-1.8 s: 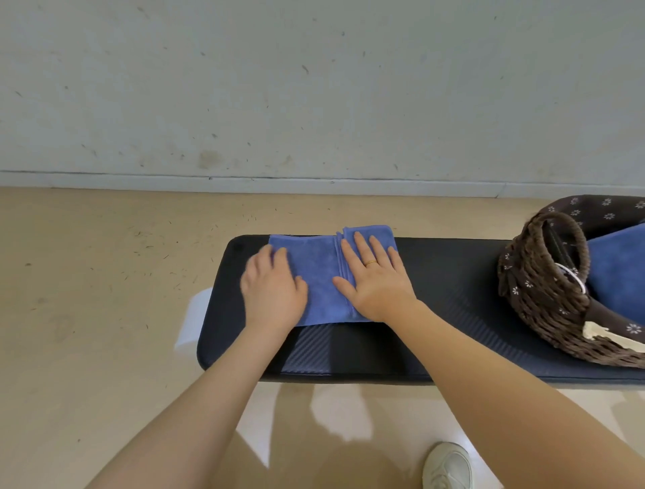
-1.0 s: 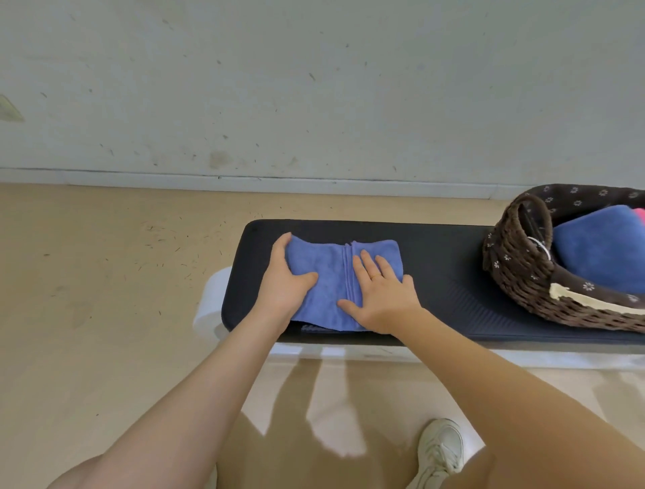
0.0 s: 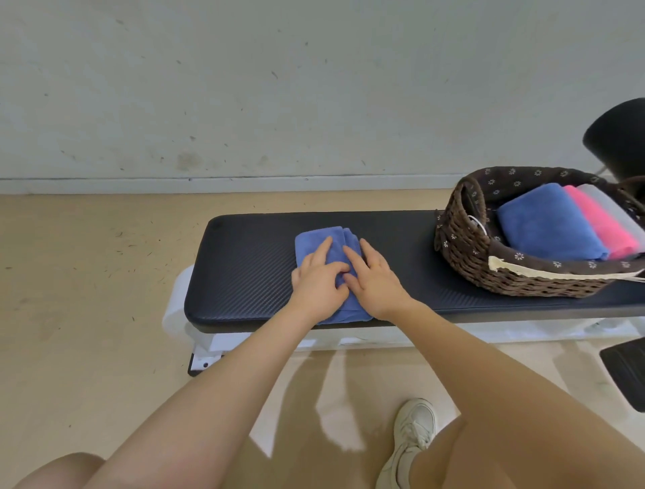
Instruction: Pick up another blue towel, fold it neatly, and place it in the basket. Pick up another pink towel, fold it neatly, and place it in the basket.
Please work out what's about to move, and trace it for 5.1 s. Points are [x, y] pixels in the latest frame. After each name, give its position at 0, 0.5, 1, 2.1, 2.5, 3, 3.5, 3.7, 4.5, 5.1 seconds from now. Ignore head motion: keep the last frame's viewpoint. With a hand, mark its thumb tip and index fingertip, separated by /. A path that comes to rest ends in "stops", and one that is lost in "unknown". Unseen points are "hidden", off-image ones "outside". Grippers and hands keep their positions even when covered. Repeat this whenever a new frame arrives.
blue towel: [333, 272] [326, 272] [345, 262] [528, 223] [518, 209] [527, 213] [522, 221] stops
left hand: [346, 278]/[350, 267] [303, 273]/[319, 267] [308, 258]/[306, 246] [511, 211]/[501, 211] [494, 188]/[490, 187] [506, 213]/[488, 202] [311, 269]/[298, 252] [180, 337]/[166, 319] unknown
right hand: [344, 271]/[347, 242] [317, 304]/[323, 283] [357, 267]/[349, 251] [546, 230]/[564, 213] [519, 230]/[504, 213] [510, 234]/[510, 214] [375, 226]/[367, 230] [253, 308]/[255, 316] unknown

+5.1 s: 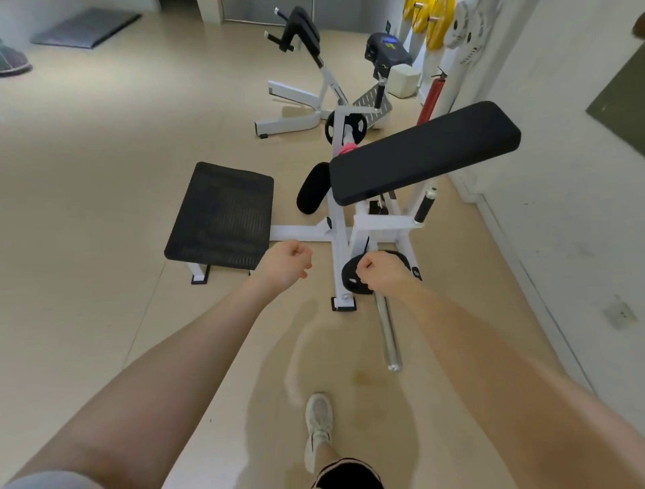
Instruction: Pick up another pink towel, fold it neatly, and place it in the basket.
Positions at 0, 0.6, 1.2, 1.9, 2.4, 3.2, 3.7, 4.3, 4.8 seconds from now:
pink towel: [349, 149] [349, 149] [349, 149] [340, 146] [330, 96] [429, 232] outside outside outside
left hand: [307, 249]/[312, 256] [284, 120]/[288, 123] [308, 99]/[311, 104] [321, 132]/[323, 136] [330, 85]/[336, 89] [469, 213]/[464, 208] outside unknown
right hand: [362, 268]/[360, 279] [317, 143]/[318, 151] [333, 119]/[332, 122] [345, 143]/[347, 142] [333, 88]/[334, 93] [477, 250]/[463, 242] outside unknown

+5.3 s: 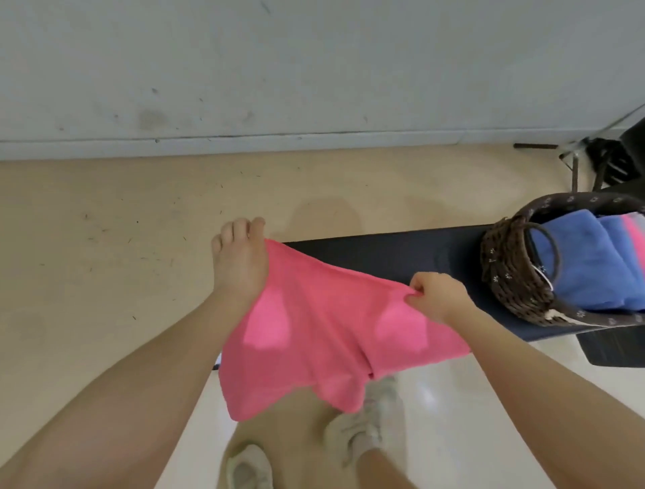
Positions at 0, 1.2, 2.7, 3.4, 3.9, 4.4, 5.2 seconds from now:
pink towel: [328, 323] [385, 306] [312, 343] [246, 359] [374, 337] [385, 311] [387, 318]
left hand: [249, 247]/[255, 226] [222, 351]/[237, 367] [157, 359]/[163, 365] [113, 389]/[104, 424] [377, 361]/[367, 376] [482, 339]/[482, 345] [423, 345]/[427, 326]
right hand: [410, 291]/[415, 292] [239, 338]/[220, 324] [232, 273]/[244, 256] [163, 245]/[150, 264] [386, 232]/[355, 238] [444, 225]/[435, 216] [472, 315]/[476, 328]

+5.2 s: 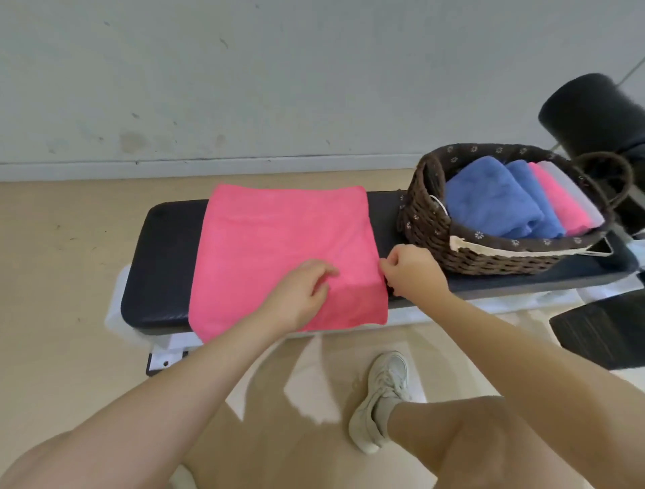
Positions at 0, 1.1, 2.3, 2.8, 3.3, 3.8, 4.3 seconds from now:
pink towel: [287, 257] [298, 268] [295, 262] [296, 260] [295, 267] [300, 267] [304, 276]
left hand: [325, 283]/[335, 270] [239, 196]/[249, 175] [299, 246]/[281, 214] [292, 306]/[281, 260] [192, 321]/[191, 320] [221, 321]/[219, 339] [208, 318]/[214, 333]
right hand: [383, 259]/[389, 273] [372, 193]/[374, 193] [376, 241]/[381, 250] [345, 309]/[348, 261] [385, 303]/[390, 319] [391, 307]/[392, 310] [402, 302]/[405, 305]

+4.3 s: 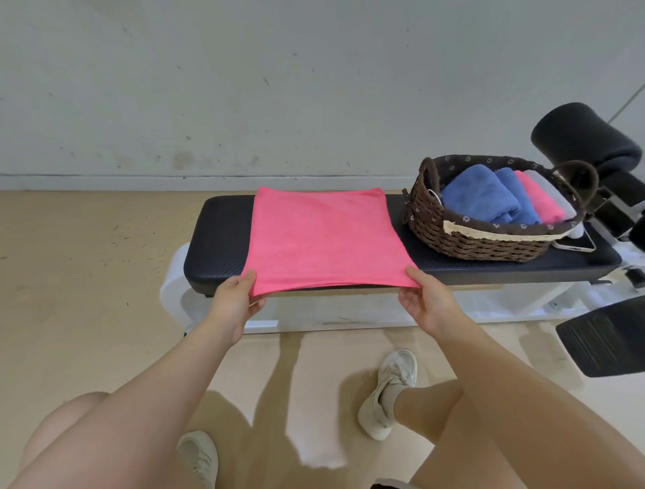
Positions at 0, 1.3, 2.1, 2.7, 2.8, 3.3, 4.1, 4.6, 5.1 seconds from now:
pink towel: [326, 242] [328, 229] [328, 230] [323, 225] [323, 225] [321, 229] [299, 222] stops
left hand: [252, 270]/[256, 280] [276, 187]/[285, 199] [273, 191]/[268, 200] [312, 224]/[303, 202] [317, 232]/[297, 204] [360, 231]/[348, 198] [315, 202]/[324, 207] [290, 202]/[284, 192] [277, 214]/[265, 221]
right hand: [403, 269]/[405, 271] [392, 208]/[391, 206] [394, 199]/[392, 203] [318, 225]/[326, 206] [335, 226]/[349, 207] [381, 230]/[396, 235] [316, 222]/[322, 213] [301, 224]/[315, 209] [316, 230]/[312, 209]

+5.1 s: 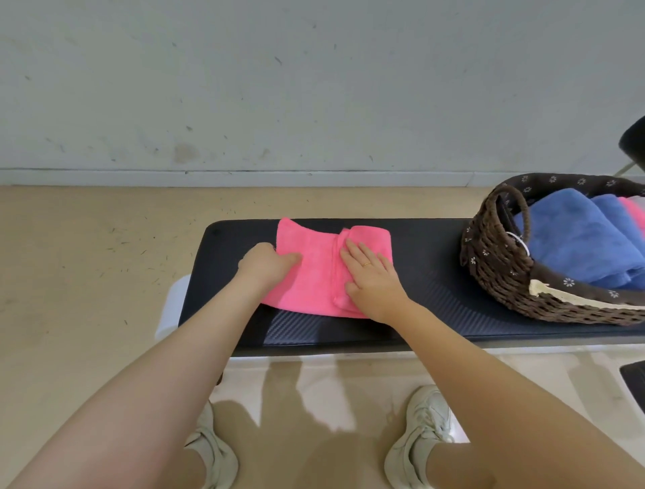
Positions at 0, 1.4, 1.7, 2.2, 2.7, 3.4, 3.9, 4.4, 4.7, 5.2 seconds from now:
pink towel: [324, 270] [366, 272] [369, 270] [383, 270] [618, 174] [538, 224] [537, 220] [551, 213] [534, 219] [552, 231]
left hand: [297, 253]/[281, 261] [389, 329]/[384, 239] [398, 279]/[369, 228] [389, 231]/[389, 236] [587, 125]/[582, 142] [515, 204]/[518, 200] [530, 194]/[529, 200] [597, 224]/[567, 178] [559, 240]/[520, 202] [564, 215]/[523, 215]
right hand: [347, 275]/[341, 243] [385, 285]/[387, 230] [382, 285]/[390, 270] [372, 295]/[365, 248] [631, 185]/outside [545, 257]/[552, 203] [522, 245]/[512, 208] [595, 226]/[606, 200] [587, 228]/[595, 195] [594, 245]/[595, 214]

